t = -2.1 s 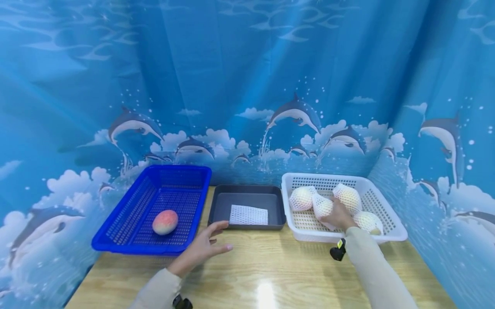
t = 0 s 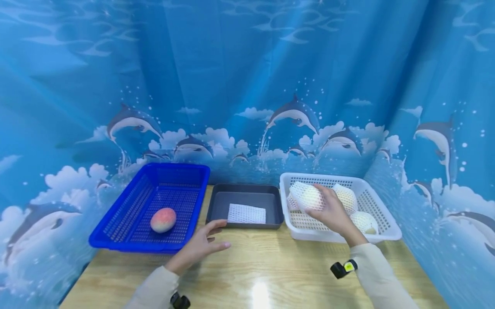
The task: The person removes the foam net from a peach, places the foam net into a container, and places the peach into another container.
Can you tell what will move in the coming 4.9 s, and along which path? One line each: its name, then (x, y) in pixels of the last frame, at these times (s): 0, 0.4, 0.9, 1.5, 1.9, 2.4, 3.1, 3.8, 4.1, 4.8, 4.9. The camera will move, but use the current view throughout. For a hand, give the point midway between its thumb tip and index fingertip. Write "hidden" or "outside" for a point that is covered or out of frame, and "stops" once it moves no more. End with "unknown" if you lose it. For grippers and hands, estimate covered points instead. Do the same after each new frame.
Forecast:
yellow-pink peach: (310, 198) (290, 209) (269, 224) (256, 239) (251, 242) (252, 241) stops
white foam net: (307, 197) (286, 208) (266, 223) (253, 238) (248, 241) (249, 240) stops
right hand: (310, 197) (288, 207) (268, 224) (255, 238) (250, 240) (250, 238) (251, 237) (255, 235) (259, 234) (274, 239) (276, 240)

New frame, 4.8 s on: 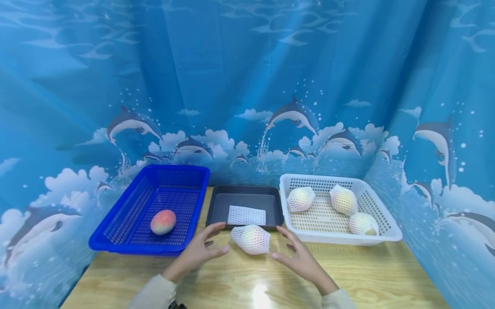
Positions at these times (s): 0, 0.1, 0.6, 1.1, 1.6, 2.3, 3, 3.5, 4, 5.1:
right hand: (274, 240) (276, 241) (281, 242) (281, 242) (278, 240) (258, 236) (250, 236) (248, 237) (250, 238) (257, 235)

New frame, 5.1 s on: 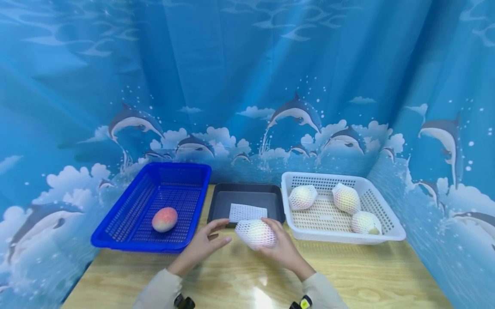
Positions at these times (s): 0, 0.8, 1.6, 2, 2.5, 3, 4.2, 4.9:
yellow-pink peach: (259, 234) (262, 233) (262, 233) (261, 234) (261, 233) (259, 232) (249, 234) (246, 234)
left hand: (229, 228) (233, 222) (235, 233) (236, 229) (240, 228) (244, 230) (245, 234) (243, 236)

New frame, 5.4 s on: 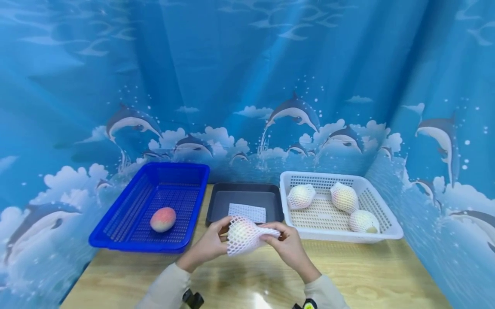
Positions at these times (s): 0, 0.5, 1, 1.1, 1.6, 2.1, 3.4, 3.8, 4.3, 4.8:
yellow-pink peach: (242, 233) (237, 232) (230, 233) (230, 233) (224, 234) (213, 233) (167, 218) (148, 215) (134, 214) (136, 213)
white foam net: (249, 234) (252, 234) (255, 234) (256, 234) (259, 232) (262, 225) (254, 207) (254, 203) (255, 191) (253, 188)
left hand: (240, 234) (235, 231) (232, 231) (231, 231) (226, 231) (214, 229) (164, 212) (144, 210) (132, 209) (134, 207)
right hand: (260, 234) (264, 232) (266, 231) (267, 231) (270, 228) (274, 223) (267, 206) (266, 200) (268, 189) (266, 189)

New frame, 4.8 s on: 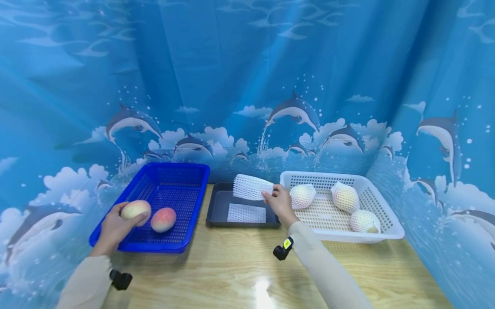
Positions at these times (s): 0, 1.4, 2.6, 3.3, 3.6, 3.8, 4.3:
yellow-pink peach: (136, 213) (138, 215) (145, 223) stops
white foam net: (253, 188) (248, 196) stops
left hand: (134, 208) (138, 211) (146, 218) (144, 215) (143, 213) (144, 212) (142, 208)
right hand: (266, 189) (262, 200) (265, 203) (263, 201) (261, 198) (261, 197) (260, 190)

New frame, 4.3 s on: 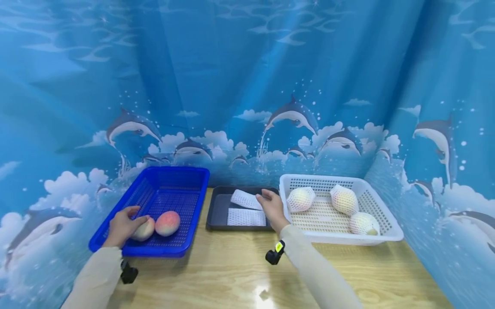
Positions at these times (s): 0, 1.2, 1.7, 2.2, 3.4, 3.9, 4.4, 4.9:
left hand: (142, 212) (166, 202) (185, 206) (204, 219) (217, 230) stops
right hand: (260, 193) (286, 175) (303, 172) (308, 179) (301, 196) stops

